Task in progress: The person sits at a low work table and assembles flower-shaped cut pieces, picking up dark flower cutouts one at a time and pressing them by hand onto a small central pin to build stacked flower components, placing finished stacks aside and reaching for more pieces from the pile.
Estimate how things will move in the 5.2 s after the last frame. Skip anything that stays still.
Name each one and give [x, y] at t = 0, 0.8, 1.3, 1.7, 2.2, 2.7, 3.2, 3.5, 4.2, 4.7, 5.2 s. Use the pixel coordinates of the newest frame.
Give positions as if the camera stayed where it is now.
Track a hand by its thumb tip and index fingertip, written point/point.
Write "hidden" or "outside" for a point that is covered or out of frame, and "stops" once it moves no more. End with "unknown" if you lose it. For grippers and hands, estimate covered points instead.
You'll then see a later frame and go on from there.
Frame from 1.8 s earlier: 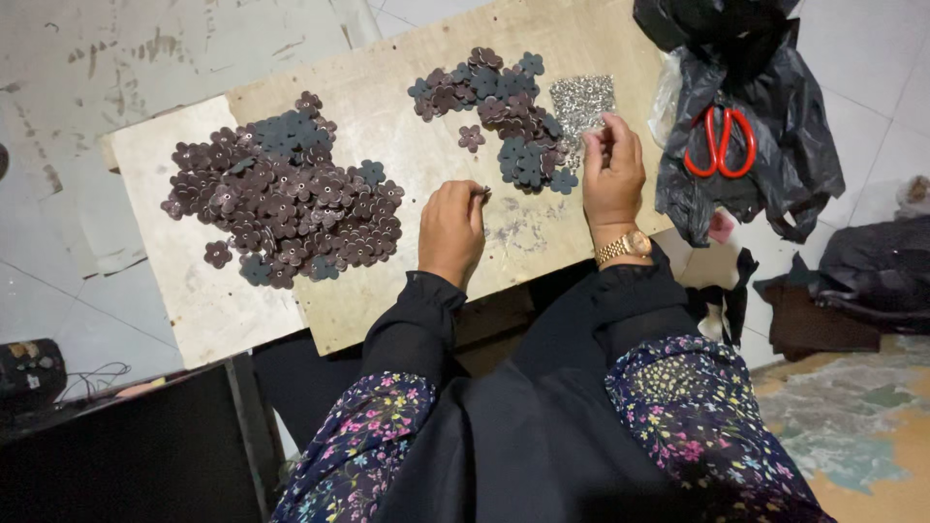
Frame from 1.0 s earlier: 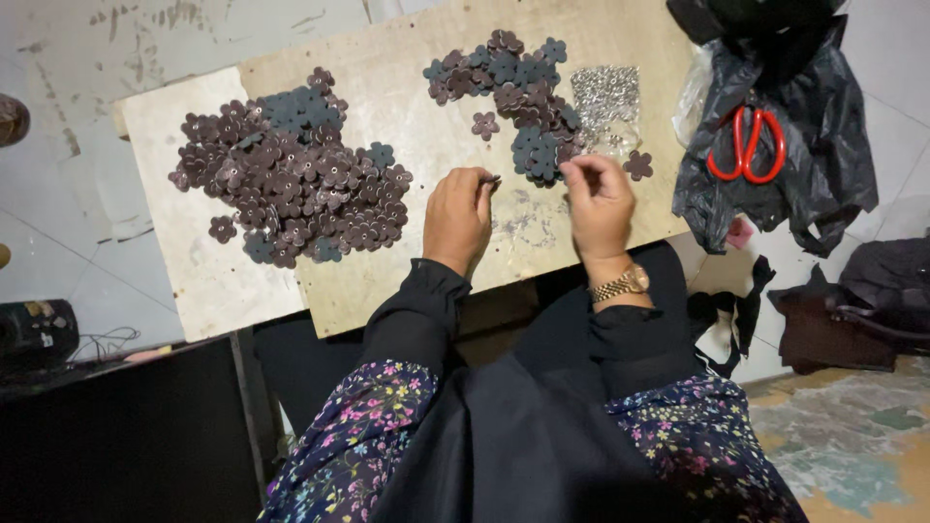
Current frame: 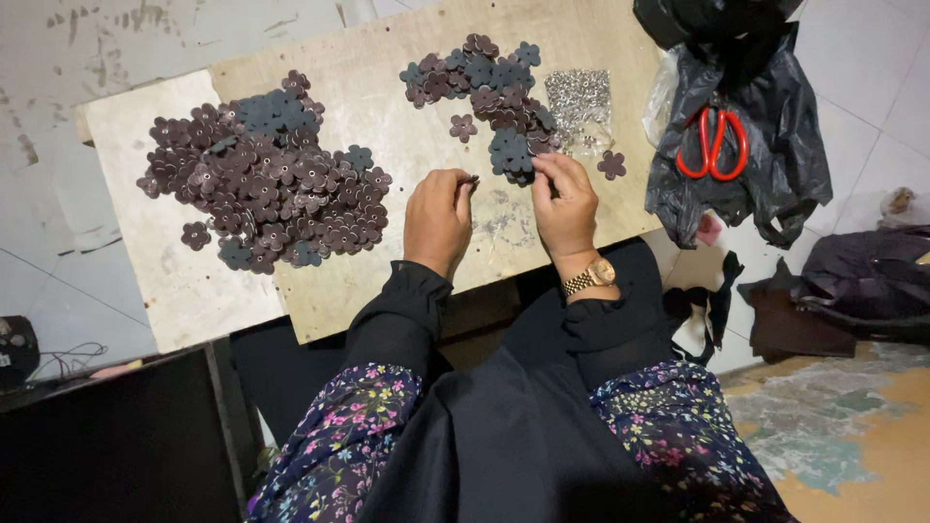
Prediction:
brown flower cutout: [474, 182] [468, 181] [463, 206] [470, 204] [470, 204] [475, 208] [483, 225] [484, 231] hidden hidden hidden
left hand: [468, 185]/[464, 181] [460, 187]/[456, 182] [459, 212]/[461, 210] [465, 213]/[470, 212] [464, 215]/[470, 212] [469, 218]/[475, 212] [474, 228]/[475, 220] [477, 231]/[478, 223] [370, 251]/[359, 229] [475, 157]/[455, 123] [457, 148]/[452, 134]
right hand: [541, 174]/[539, 161] [535, 175]/[541, 163] [477, 226]/[477, 212] [480, 225]/[478, 213] [481, 217]/[483, 207] [485, 216]/[490, 210] [538, 186]/[533, 178] [587, 139]/[594, 127] [585, 141]/[589, 140] [579, 141]/[586, 138] [579, 155]/[583, 145]

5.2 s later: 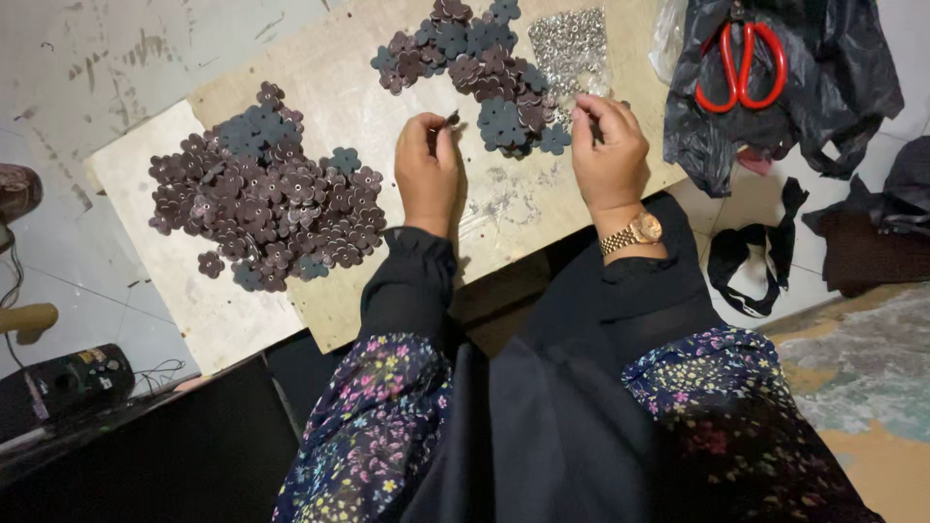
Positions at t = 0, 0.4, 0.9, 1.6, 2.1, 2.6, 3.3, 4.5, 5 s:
brown flower cutout: [452, 119] [457, 189] [462, 186] [467, 188] [475, 191] [450, 231] [345, 266] stops
left hand: [445, 129]/[437, 116] [456, 196]/[462, 190] [458, 196]/[466, 194] [462, 199]/[469, 190] [467, 204]/[474, 191] [447, 235]/[448, 226] [358, 273]/[336, 261] [512, 138]/[510, 118] [435, 169]/[445, 161]
right hand: [578, 113]/[580, 101] [479, 195]/[478, 188] [475, 201]/[469, 192] [476, 198]/[478, 192] [480, 194]/[478, 180] [584, 114]/[579, 101] [586, 85]/[586, 80] [578, 81]/[583, 79] [588, 85]/[591, 80]

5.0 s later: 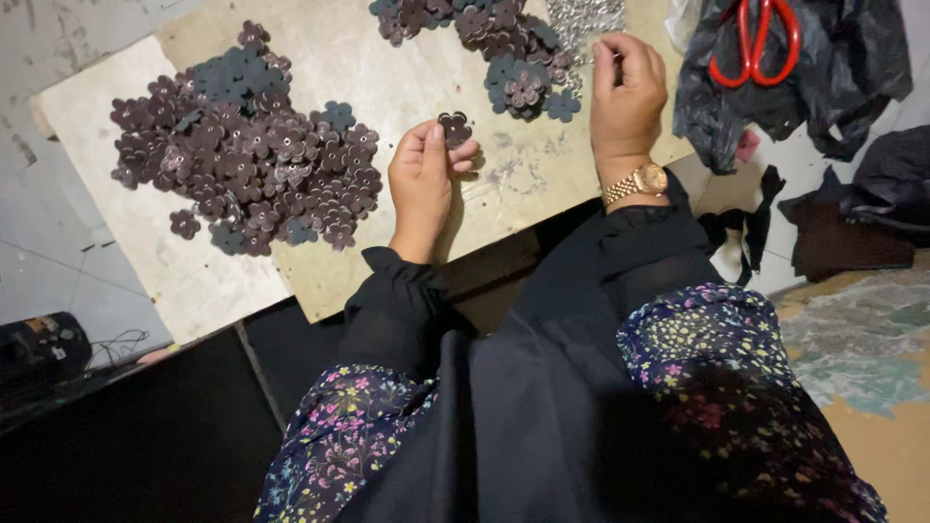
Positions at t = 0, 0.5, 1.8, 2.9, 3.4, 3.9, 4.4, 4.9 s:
brown flower cutout: [455, 129] [471, 161] [474, 163] [422, 218] hidden hidden hidden hidden
brown flower cutout: [523, 90] [523, 90] [523, 90] [523, 90] [523, 90] [524, 85] [490, 127] [467, 160]
left hand: [436, 131]/[446, 124] [461, 172]/[465, 162] [466, 178]/[468, 167] [413, 228]/[412, 214] [412, 230]/[396, 210] [516, 99]/[498, 70] [490, 138]/[481, 120] [460, 170]/[469, 169]
right hand: [602, 49]/[605, 43] [480, 173]/[486, 169] [483, 169]/[489, 160] [615, 61]/[612, 41] [599, 65]/[601, 58] [598, 63]/[605, 61] [575, 89]/[584, 84] [476, 179]/[473, 169]

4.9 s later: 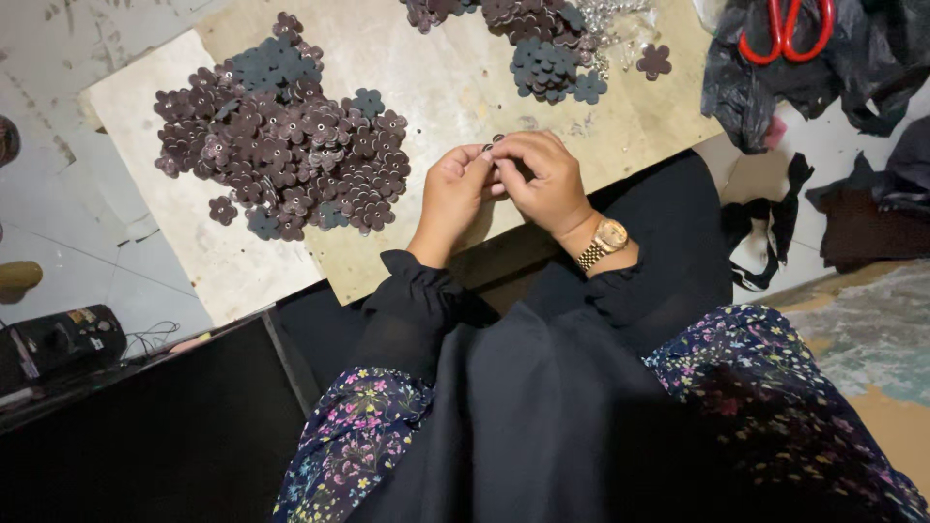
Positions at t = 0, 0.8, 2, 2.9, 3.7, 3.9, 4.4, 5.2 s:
brown flower cutout: [493, 144] [491, 143] [499, 179] hidden hidden hidden hidden hidden
brown flower cutout: hidden hidden hidden hidden [549, 97] [522, 118] [495, 148] [495, 146]
left hand: [485, 155]/[494, 154] [484, 153]/[490, 150] [489, 186]/[489, 176] [519, 142]/[515, 118] [539, 108]/[540, 91] [505, 137]/[504, 119] [484, 162]/[488, 149] [487, 161]/[490, 151]
right hand: [502, 161]/[499, 151] [506, 150]/[507, 141] [606, 67]/[606, 55] [613, 30]/[615, 8] [619, 19]/[621, 1] [617, 29]/[612, 8] [629, 32]/[632, 22] [511, 157]/[511, 146]

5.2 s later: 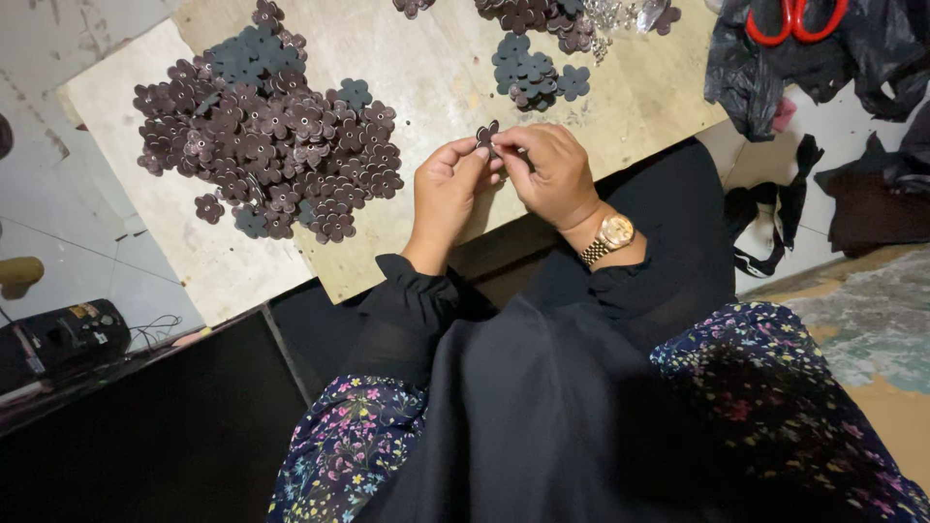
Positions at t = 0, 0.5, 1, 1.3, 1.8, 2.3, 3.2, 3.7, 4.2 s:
brown flower cutout: [488, 137] [497, 145] [500, 146] [499, 166] [436, 169] hidden hidden hidden hidden
brown flower cutout: hidden hidden hidden hidden hidden hidden hidden [539, 70] [499, 84]
left hand: [481, 152]/[484, 142] [490, 163]/[493, 148] [488, 164]/[492, 149] [491, 169]/[492, 160] [431, 176]/[430, 171] [458, 174]/[449, 155] [529, 92]/[530, 82] [524, 84]/[526, 66] [490, 94]/[479, 74]
right hand: [504, 149]/[504, 138] [503, 153]/[515, 126] [500, 150]/[510, 122] [555, 110]/[552, 100] [630, 14]/[633, 4] [621, 19]/[627, 13] [622, 6]/outside stops

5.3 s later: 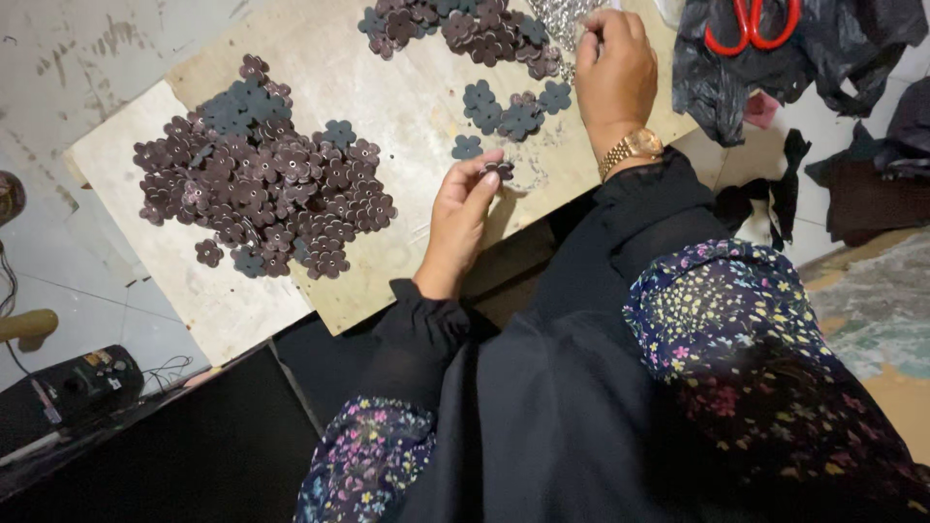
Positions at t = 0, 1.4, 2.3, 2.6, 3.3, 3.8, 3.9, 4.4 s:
brown flower cutout: [497, 169] [484, 154] [484, 155] [484, 154] [486, 152] [482, 158] [485, 156] [492, 151]
right hand: [587, 32]/[592, 22] [602, 34]/[598, 22] [575, 38]/[579, 36] [582, 37]/[585, 20] [579, 36]/[584, 31] [494, 166]/[493, 155] [496, 162]/[494, 152] [500, 161]/[504, 155]

